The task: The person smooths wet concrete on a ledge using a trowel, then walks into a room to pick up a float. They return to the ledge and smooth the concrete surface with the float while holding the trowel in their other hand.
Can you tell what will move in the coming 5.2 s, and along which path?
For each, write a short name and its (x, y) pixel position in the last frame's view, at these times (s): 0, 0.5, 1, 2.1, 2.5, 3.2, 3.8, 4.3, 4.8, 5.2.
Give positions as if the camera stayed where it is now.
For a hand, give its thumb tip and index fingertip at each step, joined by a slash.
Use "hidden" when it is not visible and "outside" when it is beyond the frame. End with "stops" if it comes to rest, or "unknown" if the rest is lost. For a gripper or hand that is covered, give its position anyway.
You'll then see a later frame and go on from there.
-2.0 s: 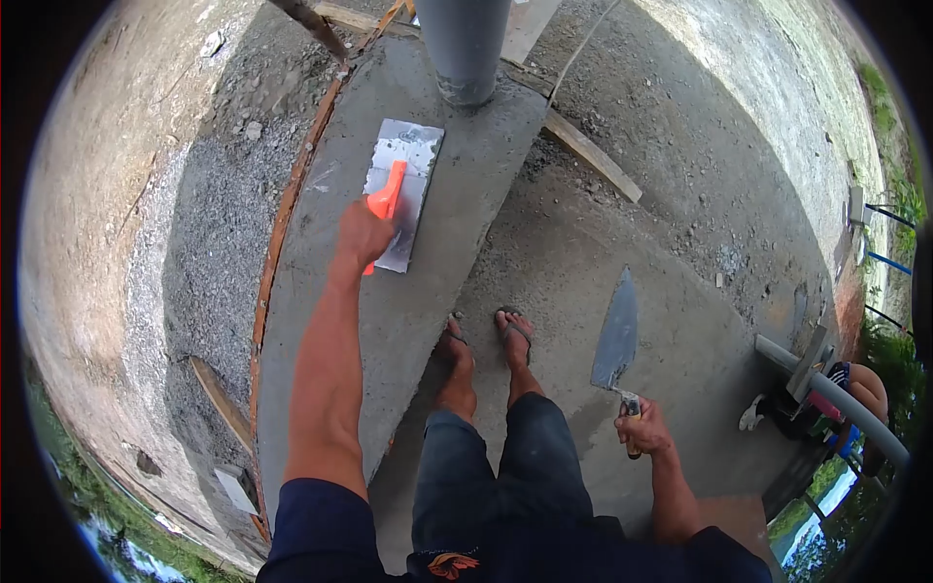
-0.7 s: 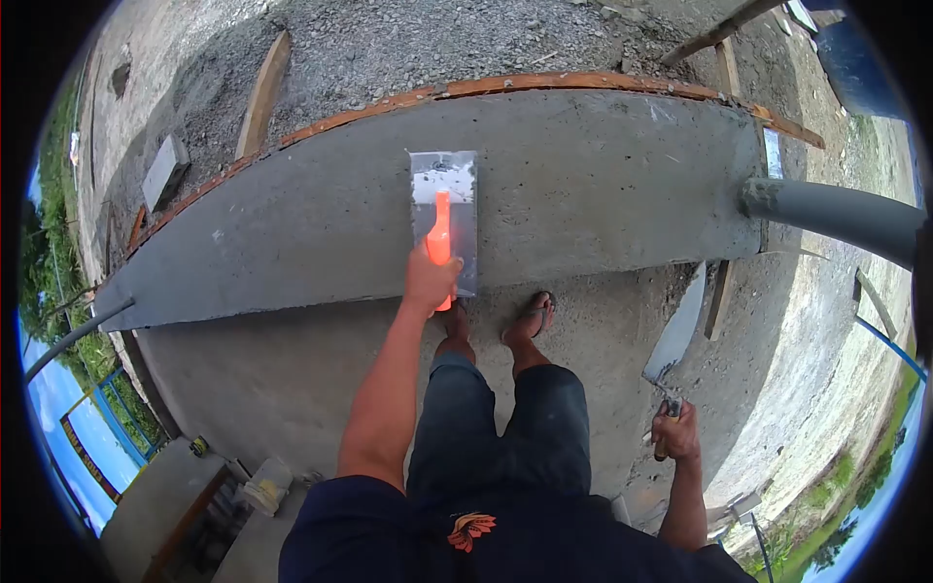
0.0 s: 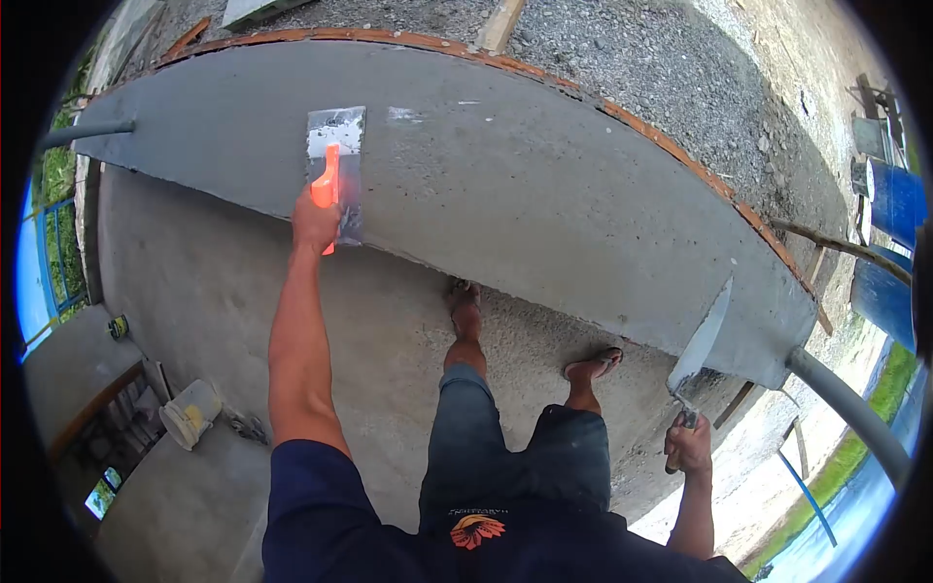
rectangular steel float with orange handle: (335, 176) (251, 145) (575, 164) (716, 335) (387, 183) (166, 151) (455, 176) (310, 86) (147, 116) (154, 140)
pointed masonry trowel with wooden handle: (697, 354) (653, 335) (701, 331) (748, 411) (705, 313) (365, 182) (515, 193) (441, 158) (208, 89) (184, 130)
left hand: (336, 206)/(328, 189) (241, 156)/(239, 152) (532, 176)/(530, 157) (704, 365)/(702, 347) (374, 223)/(363, 201) (160, 164)/(158, 162) (439, 211)/(446, 194) (292, 112)/(298, 101) (140, 131)/(139, 124) (150, 148)/(155, 144)
right hand: (674, 432)/(680, 429) (637, 426)/(647, 421) (675, 425)/(685, 419) (713, 465)/(715, 462) (673, 404)/(680, 400) (331, 296)/(347, 286) (450, 336)/(477, 326) (368, 276)/(403, 272) (168, 158)/(181, 154) (157, 189)/(164, 184)

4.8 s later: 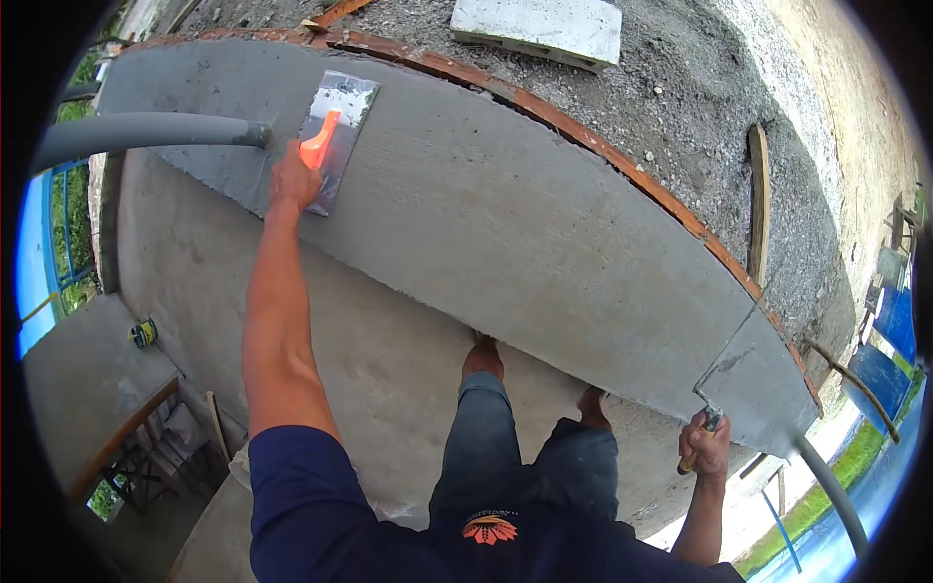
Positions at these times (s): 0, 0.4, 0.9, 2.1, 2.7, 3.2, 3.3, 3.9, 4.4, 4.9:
rectangular steel float with orange handle: (327, 141) (338, 190) (708, 332) (684, 287) (714, 415) (751, 388) (732, 431) (760, 413) (763, 412) (781, 384)
pointed masonry trowel with wooden handle: (725, 359) (623, 339) (726, 437) (729, 471) (720, 483) (704, 490) (706, 495) (698, 511) (694, 518) (702, 520)
left hand: (310, 167)/(301, 149) (333, 206)/(335, 196) (696, 351)/(694, 338) (667, 313)/(671, 299) (711, 410)/(712, 405) (748, 386)/(748, 379) (729, 428)/(729, 423) (760, 408)/(759, 401) (766, 407)/(766, 400) (774, 393)/(774, 387)
right hand: (694, 432)/(699, 425) (634, 439)/(642, 433) (705, 500)/(708, 494) (703, 509)/(705, 506) (693, 512)/(694, 511) (681, 516)/(680, 515) (683, 520)/(682, 519) (681, 529)/(678, 528) (682, 533)/(679, 534) (690, 534)/(687, 533)

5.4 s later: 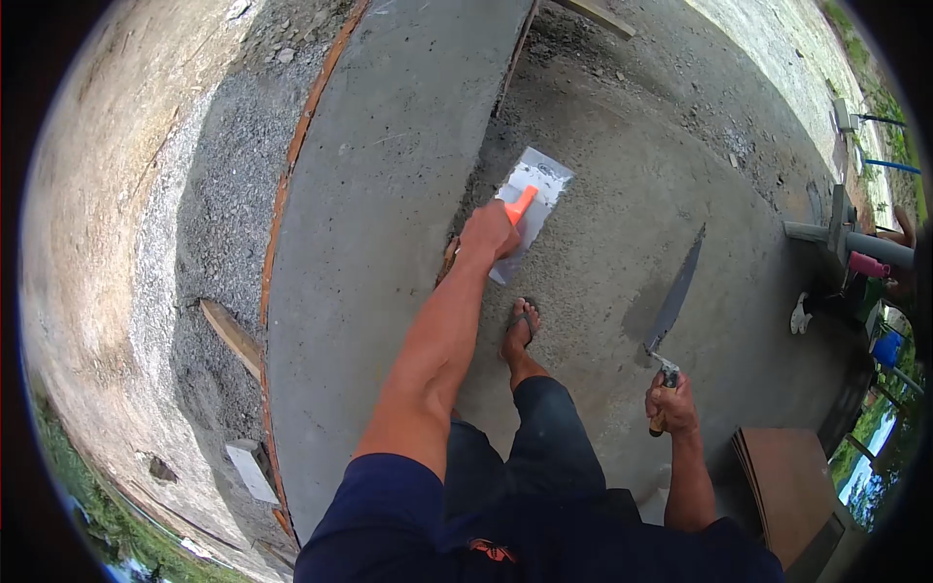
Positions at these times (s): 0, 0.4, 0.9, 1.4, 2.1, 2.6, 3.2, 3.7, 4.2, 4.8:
rectangular steel float with orange handle: (520, 213) (362, 326) (557, 135) (443, 80) (417, 30) (399, 7) outside outside (517, 18) outside
pointed masonry trowel with wooden handle: (671, 310) (697, 285) (728, 204) (670, 132) (689, 71) (713, 78) (711, 65) (696, 66) (692, 67) (680, 37)
left hand: (498, 228)/(493, 219) (379, 336)/(374, 330) (536, 165)/(523, 161) (434, 104)/(429, 104) (422, 47)/(420, 53) (408, 16)/(404, 22) outside outside (490, 16)/(487, 18) outside
right hand: (653, 395)/(658, 387) (690, 363)/(692, 358) (726, 285)/(727, 284) (689, 204)/(691, 205) (723, 116)/(722, 114) (739, 117)/(739, 118) (737, 101)/(738, 104) (722, 101)/(723, 103) (719, 102)/(720, 105) (709, 69)/(711, 69)

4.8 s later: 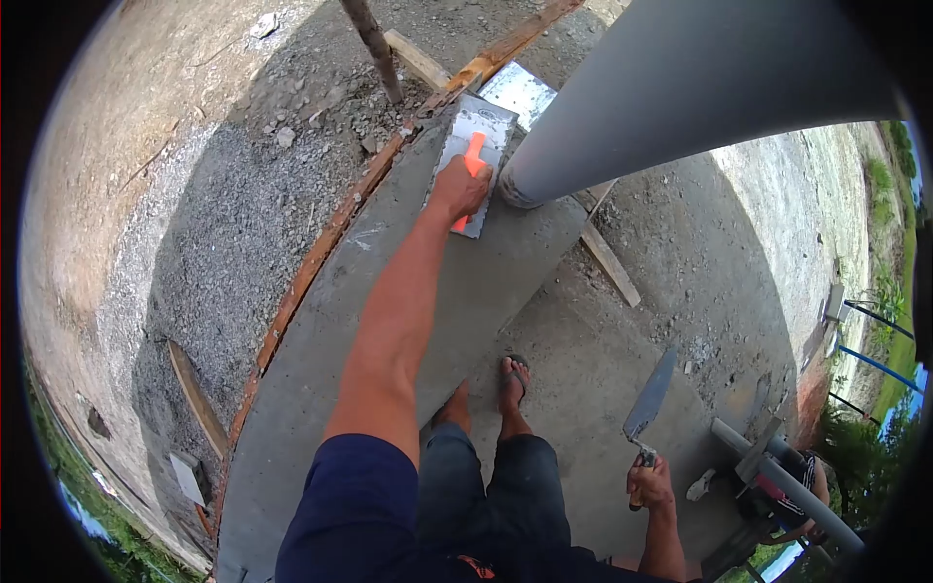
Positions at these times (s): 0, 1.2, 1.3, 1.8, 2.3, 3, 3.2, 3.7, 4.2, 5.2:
rectangular steel float with orange handle: (471, 165) (455, 160) (467, 163) (369, 161) (326, 281) (461, 158) (449, 164) (474, 165) (469, 147) (364, 158)
pointed masonry trowel with wooden handle: (647, 408) (634, 407) (631, 403) (628, 406) (534, 378) (567, 380) (570, 389) (593, 387) (598, 387) (588, 380)
left hand: (487, 170)/(464, 169) (465, 167)/(437, 163) (474, 167)/(447, 163) (368, 168)/(349, 172) (300, 286)/(319, 281) (459, 167)/(433, 167) (454, 163)/(428, 161) (467, 166)/(443, 157) (467, 155)/(443, 147) (361, 168)/(337, 165)
right hand: (632, 470)/(637, 465) (620, 473)/(624, 467) (617, 471)/(622, 466) (612, 472)/(617, 467) (555, 456)/(569, 455) (575, 448)/(583, 453) (578, 453)/(584, 458) (593, 454)/(596, 459) (596, 449)/(599, 453) (592, 444)/(596, 447)

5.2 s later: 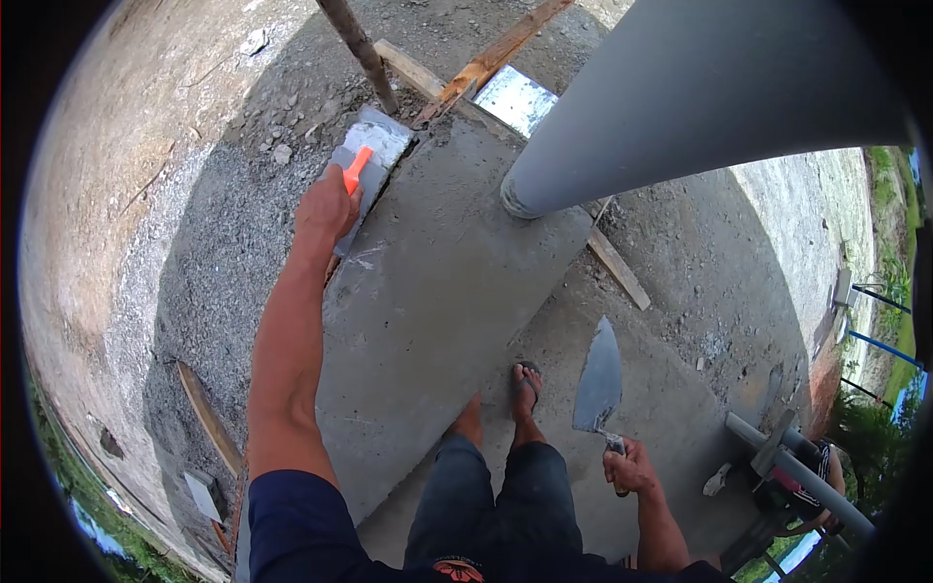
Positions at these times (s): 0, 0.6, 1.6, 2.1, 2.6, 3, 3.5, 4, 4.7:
rectangular steel float with orange handle: (359, 178) (377, 162) (448, 190) (464, 165) (436, 211) (468, 171) (304, 357) (394, 408) (297, 540)
pointed masonry trowel with wooden handle: (599, 391) (599, 389) (622, 388) (621, 390) (614, 394) (615, 394) (602, 392) (565, 427) (430, 525)
left hand: (356, 189)/(332, 186) (377, 166)/(353, 163) (449, 189)/(423, 183) (456, 176)/(431, 168) (425, 213)/(401, 207) (473, 178)/(454, 178) (307, 365)/(294, 370) (411, 418)/(399, 420) (293, 541)/(299, 541)
right hand: (605, 455)/(609, 458) (603, 453)/(606, 458) (621, 453)/(623, 459) (621, 454)/(621, 460) (617, 456)/(619, 463) (619, 457)/(622, 465) (621, 456)/(627, 463) (599, 476)/(614, 477) (467, 562)/(478, 563)

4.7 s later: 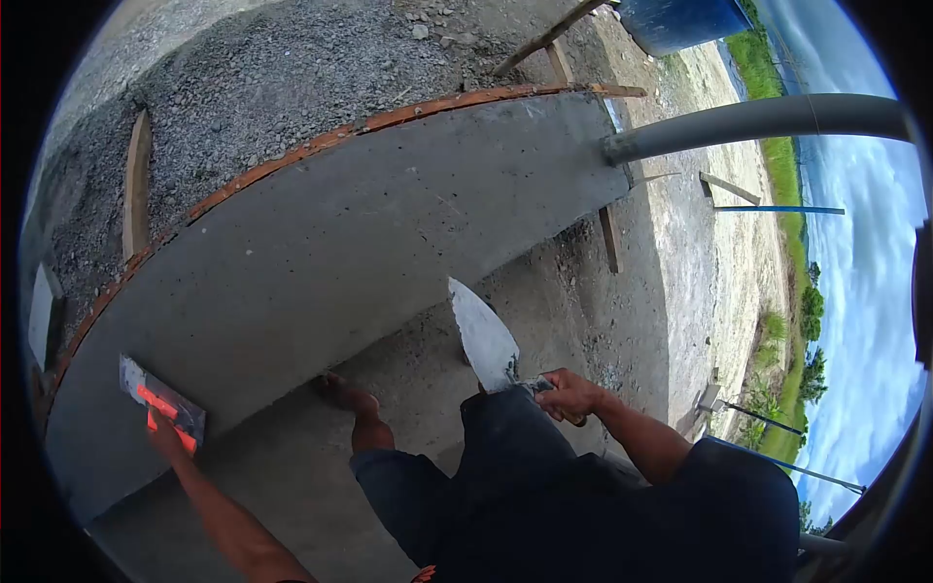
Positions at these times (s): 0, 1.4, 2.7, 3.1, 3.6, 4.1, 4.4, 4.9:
rectangular steel float with orange handle: (163, 402) (252, 446) hidden hidden hidden (101, 483) hidden (125, 501)
pointed masonry trowel with wooden handle: (491, 347) (498, 327) hidden (112, 530) (108, 528) (132, 532) (152, 532) (167, 554)
left hand: (159, 400)/(164, 408) (281, 479)/(261, 477) unknown
right hand: (538, 397)/(547, 402) (560, 398)/(563, 387) unknown

